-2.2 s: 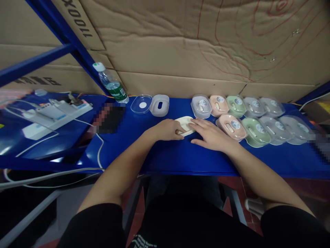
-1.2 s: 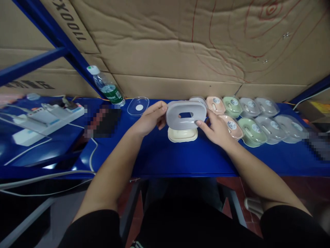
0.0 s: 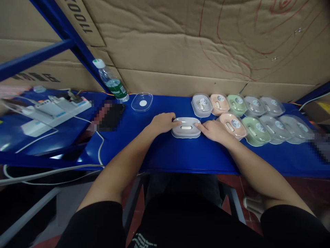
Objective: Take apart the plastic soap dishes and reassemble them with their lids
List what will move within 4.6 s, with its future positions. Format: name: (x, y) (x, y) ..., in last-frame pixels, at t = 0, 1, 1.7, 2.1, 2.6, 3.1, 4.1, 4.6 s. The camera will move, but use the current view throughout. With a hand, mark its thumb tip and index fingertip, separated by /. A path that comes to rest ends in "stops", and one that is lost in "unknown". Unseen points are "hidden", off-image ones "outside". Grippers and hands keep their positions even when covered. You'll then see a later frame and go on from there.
grey slotted soap dish body: (186, 127) (186, 127) (184, 131) (185, 130) (188, 127) (194, 130) (212, 134) (212, 134)
clear soap dish lid with sticker: (142, 102) (187, 111) (185, 127) (185, 127) (189, 124) (195, 128) (211, 132) (212, 131)
left hand: (181, 123)/(174, 123) (174, 102)/(175, 105) (183, 115)/(177, 122) (183, 115)/(179, 120) (187, 138)/(181, 111) (191, 126)/(187, 123) (198, 147)/(201, 137) (192, 137)/(193, 128)
right hand: (194, 124)/(203, 135) (199, 118)/(201, 110) (194, 123)/(202, 131) (192, 129)/(200, 128) (197, 121)/(198, 118) (205, 118)/(204, 115) (200, 124)/(201, 116) (200, 124)/(202, 116)

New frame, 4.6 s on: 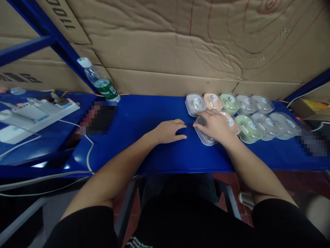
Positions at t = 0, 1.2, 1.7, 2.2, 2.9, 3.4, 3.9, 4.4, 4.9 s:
grey slotted soap dish body: (206, 133) (196, 134) (185, 124) (177, 107) (177, 109) (182, 120) stops
clear soap dish lid with sticker: (206, 130) (195, 130) (184, 119) (177, 103) (177, 106) (183, 116) (162, 92) (153, 101) (141, 101)
left hand: (186, 137)/(187, 128) (186, 143)/(187, 114) (177, 130)/(181, 110) (181, 121)/(172, 101) (175, 119)/(174, 104) (182, 129)/(182, 115) (158, 92)/(159, 95) (146, 97)/(142, 106) (152, 108)/(142, 110)
right hand: (194, 124)/(196, 116) (186, 133)/(186, 116) (189, 129)/(188, 113) (184, 138)/(179, 125) (184, 138)/(180, 127) (187, 133)/(184, 116) (187, 134)/(183, 113) (189, 132)/(182, 129) (189, 129)/(182, 128)

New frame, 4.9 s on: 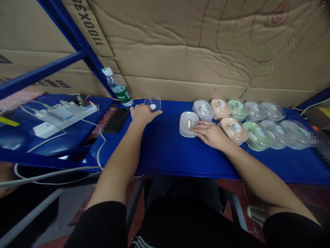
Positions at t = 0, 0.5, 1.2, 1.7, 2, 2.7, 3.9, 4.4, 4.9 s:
cream soap dish base: hidden hidden hidden hidden hidden (187, 126) (186, 125) (177, 114) (174, 109)
grey slotted soap dish body: (189, 124) (188, 125) (188, 123) (188, 123) (189, 120) (169, 102) (157, 104) stops
clear soap dish lid with sticker: (153, 105) (143, 104) (140, 104) stops
left hand: (162, 112)/(152, 113) (149, 108)/(141, 106) (190, 141)/(189, 113) (185, 139)/(187, 127) (189, 131)/(183, 123) (165, 102)/(162, 106) (164, 111)/(160, 109) (182, 125)/(178, 116) (177, 123)/(175, 114)
right hand: (195, 133)/(188, 132) (193, 136)/(187, 131) (194, 132)/(188, 131) (191, 139)/(185, 134) (193, 131)/(198, 109) (193, 139)/(187, 130) (192, 138)/(188, 133) (193, 137)/(189, 119) (194, 133)/(192, 121)

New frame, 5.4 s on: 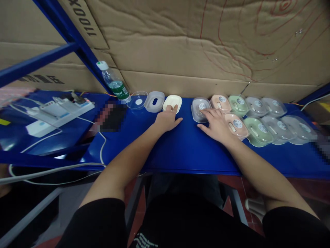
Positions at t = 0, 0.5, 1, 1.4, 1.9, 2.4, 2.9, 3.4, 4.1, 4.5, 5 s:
grey slotted soap dish body: (201, 110) (199, 112) (198, 113) (197, 115) (193, 118) (194, 121) (192, 118) (191, 119) (192, 117) (194, 110) (193, 108)
clear soap dish lid with sticker: (202, 107) (200, 109) (198, 111) (198, 113) (193, 115) (204, 116) (162, 77) (137, 100) stops
left hand: (180, 118)/(176, 106) (179, 114)/(180, 109) (180, 118)/(181, 109) (187, 125)/(188, 107) (185, 125)/(187, 106) (186, 116)/(192, 109) (164, 99)/(155, 96) (140, 106)/(134, 107) (142, 104)/(131, 102) (181, 114)/(172, 95) (193, 127)/(180, 95)
right hand: (198, 124)/(199, 110) (196, 128)/(197, 111) (196, 127)/(197, 115) (196, 127)/(198, 111) (194, 127)/(195, 112) (220, 115)/(208, 108) (207, 116)/(210, 105) (198, 122)/(198, 114) (195, 128)/(195, 124) (198, 121)/(199, 116) (200, 120)/(201, 116)

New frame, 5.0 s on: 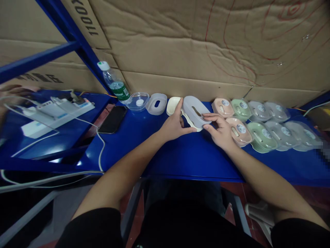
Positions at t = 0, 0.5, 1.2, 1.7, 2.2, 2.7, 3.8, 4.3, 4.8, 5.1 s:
cream soap dish base: (191, 124) (194, 123) (194, 123) (174, 104) (176, 105) (177, 105) (179, 105) stops
grey slotted soap dish body: (196, 112) (203, 111) (199, 111) (204, 111) (204, 110) (205, 111) (204, 111) (204, 113) (210, 131) (168, 91)
left hand: (196, 132)/(183, 98) (190, 127)/(187, 103) (187, 122)/(181, 109) (176, 106)/(167, 98) (172, 115)/(172, 109) (173, 115)/(172, 113) (174, 116)/(172, 113) (179, 115)/(179, 102) (194, 136)/(196, 132) (167, 111)/(159, 105)
right hand: (203, 125)/(204, 121) (216, 117)/(214, 115) (218, 113)/(208, 115) (223, 109)/(213, 108) stops

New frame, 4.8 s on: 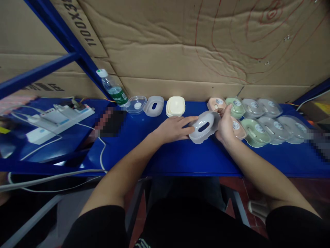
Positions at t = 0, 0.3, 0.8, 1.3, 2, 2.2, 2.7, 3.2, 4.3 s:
cream soap dish base: (176, 106) (176, 106) (176, 106) (173, 106) (172, 107) (172, 106) (173, 104) (174, 99) (171, 106)
grey slotted soap dish body: (203, 127) (163, 93) (152, 103) stops
left hand: (190, 134)/(192, 130) (163, 112)/(156, 106) (153, 114)/(146, 107) (152, 113)/(148, 110) (167, 117)/(166, 109) (172, 119)/(172, 117) (171, 113)/(174, 112) (175, 109)/(176, 110) (170, 116)/(165, 119)

